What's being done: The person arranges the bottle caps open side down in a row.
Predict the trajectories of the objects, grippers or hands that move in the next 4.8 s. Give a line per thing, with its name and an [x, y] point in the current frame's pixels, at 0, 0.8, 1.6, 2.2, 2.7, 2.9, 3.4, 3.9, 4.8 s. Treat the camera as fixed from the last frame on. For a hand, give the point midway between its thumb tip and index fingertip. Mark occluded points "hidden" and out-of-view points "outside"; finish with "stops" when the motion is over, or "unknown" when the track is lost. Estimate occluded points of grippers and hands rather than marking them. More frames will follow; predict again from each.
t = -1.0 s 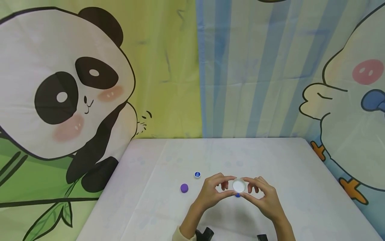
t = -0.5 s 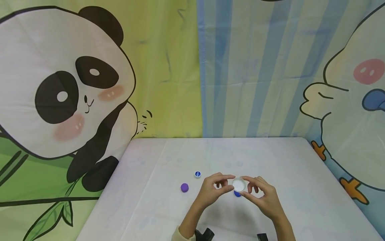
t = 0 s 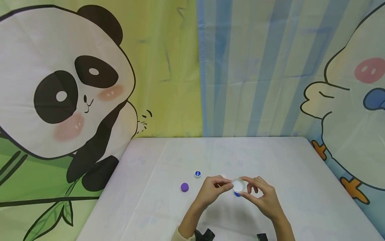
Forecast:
large white bottle cap: [238, 185] [236, 184] [238, 189] [239, 189] [239, 188] [239, 188] [249, 178] [254, 173] [253, 180]
left hand: [232, 185] [230, 185] [233, 190] [234, 190] [233, 190] [235, 190] [245, 179] [251, 174] [250, 181]
right hand: [240, 188] [239, 189] [240, 190] [241, 190] [242, 190] [241, 190] [252, 180] [256, 175] [255, 181]

